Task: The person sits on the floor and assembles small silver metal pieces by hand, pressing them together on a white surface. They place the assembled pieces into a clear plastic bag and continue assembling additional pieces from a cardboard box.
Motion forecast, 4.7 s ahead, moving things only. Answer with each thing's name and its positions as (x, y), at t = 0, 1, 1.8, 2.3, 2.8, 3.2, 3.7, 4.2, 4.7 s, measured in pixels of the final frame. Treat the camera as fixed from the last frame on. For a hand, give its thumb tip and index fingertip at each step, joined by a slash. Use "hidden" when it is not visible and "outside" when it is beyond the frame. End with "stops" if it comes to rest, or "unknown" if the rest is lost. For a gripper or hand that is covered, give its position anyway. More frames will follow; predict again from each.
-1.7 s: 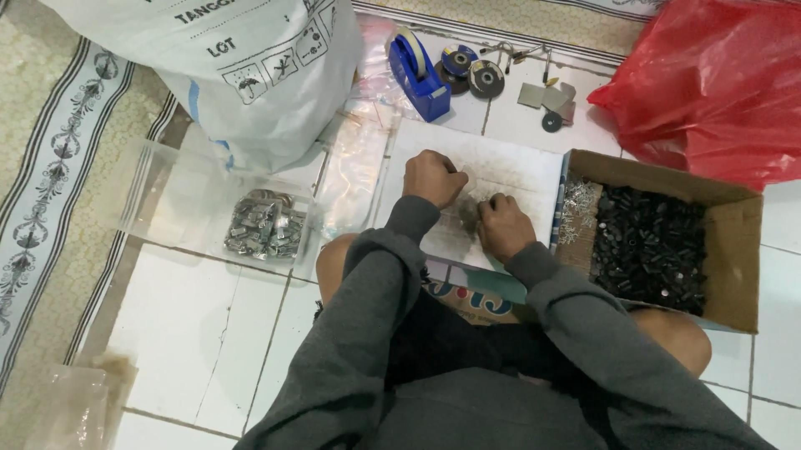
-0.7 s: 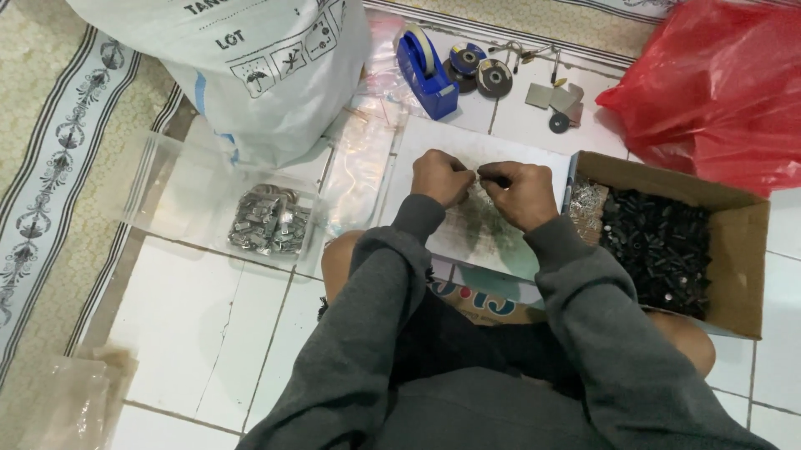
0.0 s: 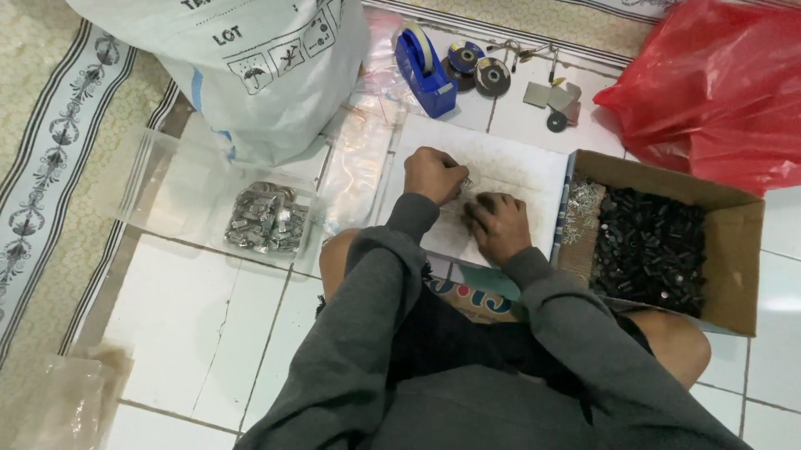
right hand: (471, 220)/(468, 206) (485, 222)/(485, 207) (492, 174)/(489, 166) (496, 224)/(489, 199) (490, 222)/(494, 217) (507, 208)/(507, 198) (499, 175)/(497, 164) (484, 216)/(493, 198) (486, 221)/(486, 209)

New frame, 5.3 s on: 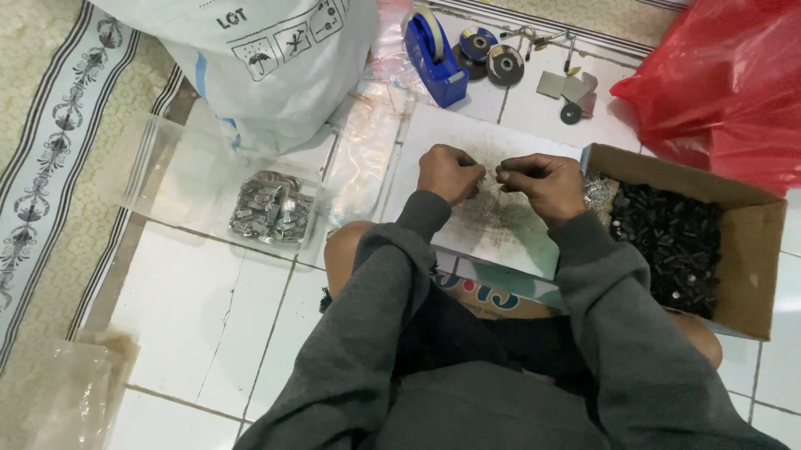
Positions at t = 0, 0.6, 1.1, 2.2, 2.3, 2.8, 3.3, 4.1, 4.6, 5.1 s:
right hand: (504, 177)/(507, 165) (493, 223)/(490, 217) (492, 224)/(492, 213) (501, 173)/(495, 162) (499, 171)/(495, 160) (504, 247)/(499, 199) (484, 218)/(496, 188) (506, 208)/(507, 198) (514, 206)/(516, 198) (500, 170)/(496, 166)

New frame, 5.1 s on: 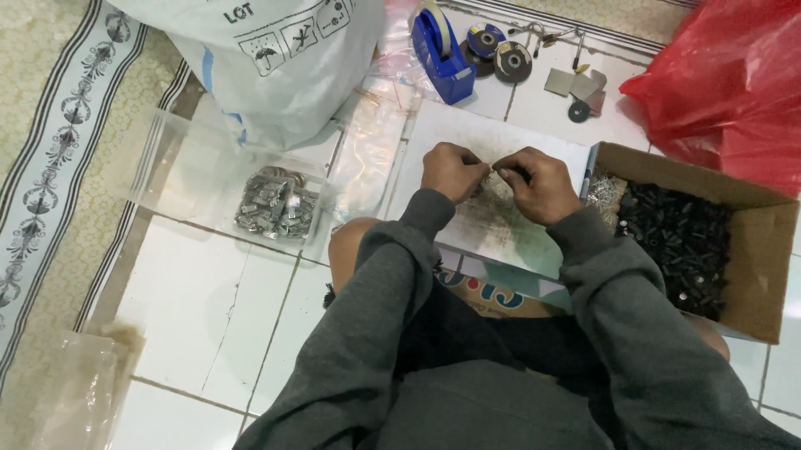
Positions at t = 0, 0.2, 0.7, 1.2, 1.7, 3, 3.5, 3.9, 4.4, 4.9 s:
right hand: (505, 167)/(500, 164) (505, 172)/(503, 165) (502, 203)/(502, 193) (515, 185)/(519, 181) (519, 192)/(518, 181) (519, 201)/(521, 196) (503, 223)/(494, 210) (503, 220)/(504, 208) (505, 219)/(502, 211) (503, 185)/(500, 179)

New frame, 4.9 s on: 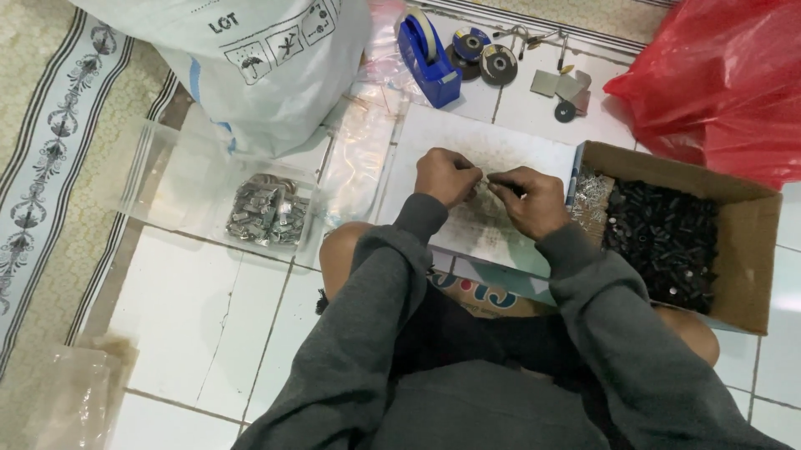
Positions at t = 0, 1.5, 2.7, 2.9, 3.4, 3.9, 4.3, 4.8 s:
small clear plastic bag of silver metal pieces: (481, 189) (476, 188) (511, 182) (525, 182) (537, 182) (536, 198) (534, 203) (533, 217)
left hand: (475, 173)/(471, 177) (471, 171)/(470, 175) (514, 203)/(512, 177) (523, 208)/(522, 189) (541, 197)/(544, 172) (533, 172)/(533, 170) (533, 173)/(537, 175) (535, 190)/(534, 191)
right hand: (496, 184)/(493, 178) (503, 216)/(505, 209) (525, 182)/(536, 171) (543, 183)/(548, 174) (563, 183)/(559, 167) (565, 189)/(567, 180) (552, 189)/(557, 180) (548, 194)/(552, 194)

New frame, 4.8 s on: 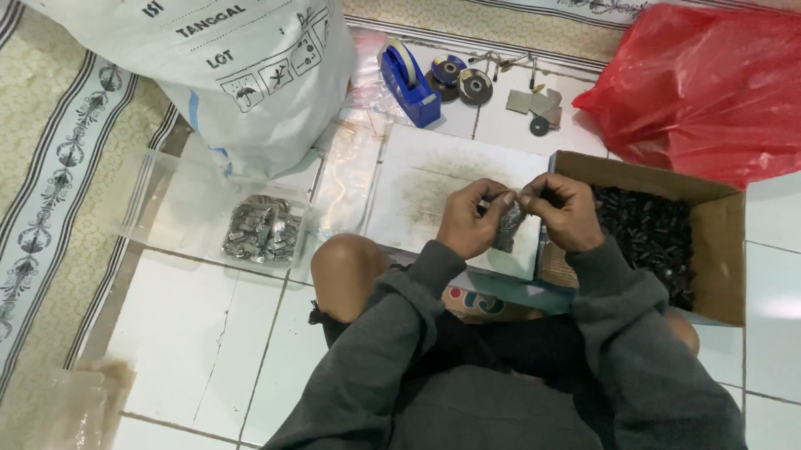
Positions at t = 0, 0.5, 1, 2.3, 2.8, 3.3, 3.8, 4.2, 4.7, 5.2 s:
small clear plastic bag of silver metal pieces: (509, 221) (528, 199) (517, 202) (512, 205) (522, 208) (519, 211) (517, 216) (514, 216) (518, 203) (522, 218)
left hand: (509, 195)/(509, 197) (516, 218)/(498, 193) (517, 222)/(514, 209) (517, 215)/(513, 194) (520, 207)/(519, 194) (508, 195)/(516, 188) (517, 197)/(523, 198) (498, 191)/(507, 191) (510, 187)/(514, 187) (515, 201)/(522, 197)
right hand: (523, 199)/(527, 199) (538, 193)/(540, 182) (523, 217)/(527, 195) (532, 202)/(533, 191) (537, 198)/(536, 186) (544, 201)/(545, 198) (530, 204)/(534, 207) (543, 202)/(544, 200) (542, 204)/(547, 201) (541, 216)/(548, 203)

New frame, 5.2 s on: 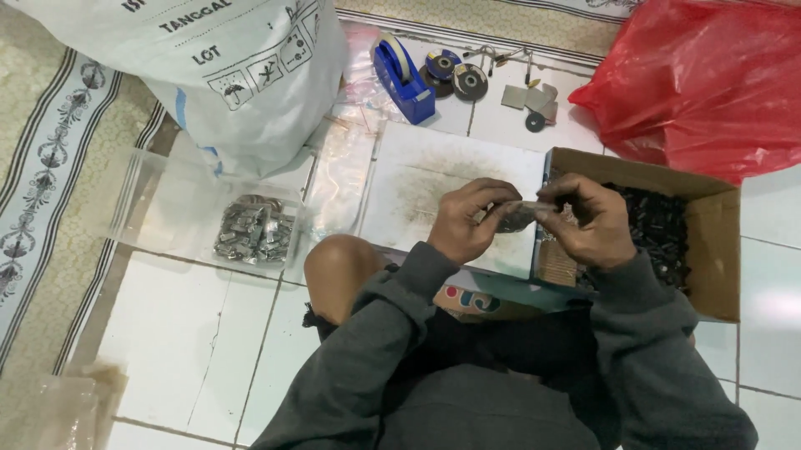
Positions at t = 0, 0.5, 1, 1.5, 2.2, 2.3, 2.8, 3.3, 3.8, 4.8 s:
small clear plastic bag of silver metal pieces: (518, 216) (510, 215) (501, 219) (491, 232) (489, 208) (485, 208) (473, 199) (472, 198) (476, 188) (276, 222)
left hand: (512, 200)/(519, 195) (512, 199)/(518, 198) (497, 190)/(501, 195) (492, 192)/(494, 200) (478, 222)/(474, 204) (486, 216)/(474, 205) (481, 195)/(469, 175) (477, 207)/(459, 175) (473, 203)/(460, 174) (256, 237)/(254, 235)
right hand: (537, 214)/(545, 201) (524, 201)/(527, 203) (520, 203)/(521, 201) (512, 215)/(515, 212) (513, 222)/(518, 212) (502, 222)/(511, 225) (495, 213)/(487, 210) (488, 211)/(485, 212) (482, 195)/(487, 197) (286, 204)/(288, 198)

